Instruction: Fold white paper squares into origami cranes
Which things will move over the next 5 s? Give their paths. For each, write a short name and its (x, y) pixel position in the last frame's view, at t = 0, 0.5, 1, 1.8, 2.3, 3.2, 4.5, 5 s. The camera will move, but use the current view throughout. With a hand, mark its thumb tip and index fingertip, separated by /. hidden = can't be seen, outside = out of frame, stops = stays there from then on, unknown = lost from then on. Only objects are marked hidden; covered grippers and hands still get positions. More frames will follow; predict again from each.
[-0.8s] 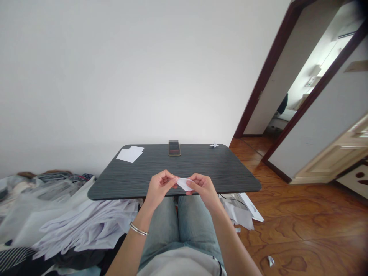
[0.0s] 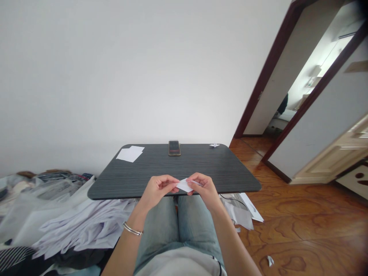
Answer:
left hand: (178, 185)/(180, 183) (179, 186)/(178, 185) (178, 184)/(178, 184) (177, 184)/(180, 183) (185, 181)/(182, 183) (184, 180)/(183, 181) (184, 179)/(183, 181) (187, 181)/(184, 179)

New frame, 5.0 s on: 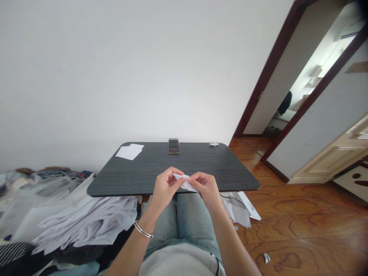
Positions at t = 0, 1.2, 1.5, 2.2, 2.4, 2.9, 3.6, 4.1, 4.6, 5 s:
partly folded white origami paper: (185, 182) (185, 178) (185, 177) (185, 178) (186, 180) (188, 182) (188, 182) (188, 174) stops
left hand: (187, 178)/(183, 177) (184, 175)/(179, 174) (185, 176)/(181, 175) (187, 178)/(186, 170) (188, 180)/(189, 173) (187, 180)/(192, 171) (188, 180)/(191, 171) (191, 182)/(189, 179) (186, 178)/(185, 182) (185, 179)/(185, 183)
right hand: (188, 179)/(190, 183) (188, 179)/(187, 182) (187, 181)/(188, 182) (189, 177)/(188, 179) (191, 174)/(190, 175) (192, 174)/(189, 176) (191, 173)/(190, 176) (197, 170)/(197, 174) (194, 171)/(194, 174) (193, 172)/(193, 174)

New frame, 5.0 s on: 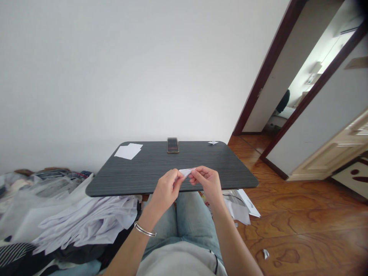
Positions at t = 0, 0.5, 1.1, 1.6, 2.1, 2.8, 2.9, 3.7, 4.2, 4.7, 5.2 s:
right hand: (191, 171)/(190, 173) (191, 170)/(190, 171) (196, 177)/(195, 176) (194, 178)/(195, 179) (194, 178)/(197, 178) (194, 176)/(195, 175) (194, 177)/(196, 176) (194, 176)/(195, 177) stops

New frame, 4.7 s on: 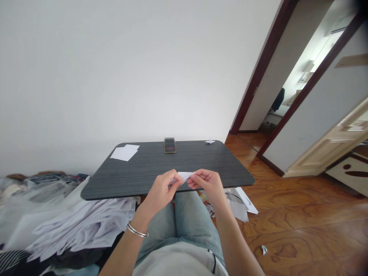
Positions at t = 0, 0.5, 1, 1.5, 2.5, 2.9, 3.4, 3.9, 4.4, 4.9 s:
left hand: (181, 181)/(181, 186) (182, 180)/(181, 185) (183, 180)/(181, 185) (183, 179)/(180, 184) (183, 180)/(182, 180) (185, 182)/(185, 180) stops
right hand: (190, 175)/(190, 179) (191, 174)/(190, 179) (191, 173)/(190, 179) (196, 170)/(190, 178) (190, 173)/(191, 179) (189, 173)/(191, 181) (189, 173)/(190, 180) (187, 176)/(188, 181) (187, 177)/(189, 183) (191, 174)/(189, 183)

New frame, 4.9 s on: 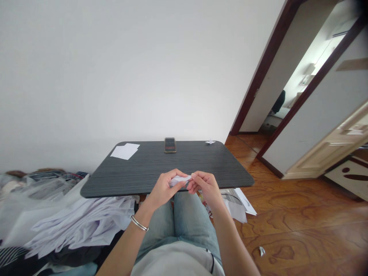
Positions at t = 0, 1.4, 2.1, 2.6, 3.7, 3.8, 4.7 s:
left hand: (186, 182)/(187, 180) (187, 180)/(185, 182) (185, 181)/(180, 184) (187, 179)/(184, 186) (189, 182)/(187, 184) (189, 184)/(188, 178) (188, 185)/(188, 172)

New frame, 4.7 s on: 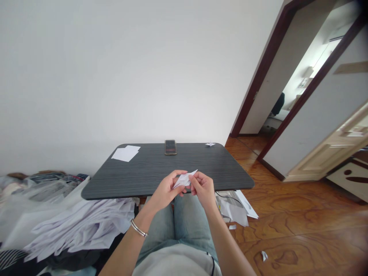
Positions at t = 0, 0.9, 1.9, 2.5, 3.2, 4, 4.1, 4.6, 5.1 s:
left hand: (188, 186)/(188, 174) (185, 180)/(185, 174) (189, 185)/(189, 178) (190, 188)/(192, 179) (189, 186)/(192, 179) (189, 183)/(188, 180) (190, 184)/(188, 181) (189, 183)/(187, 177) (189, 186)/(188, 178)
right hand: (189, 175)/(191, 183) (188, 175)/(190, 183) (196, 171)/(193, 175) (197, 172)/(195, 176) (196, 173)/(195, 178) (188, 178)/(191, 185) (188, 178)/(191, 186) (187, 177)/(188, 182) (191, 175)/(194, 184)

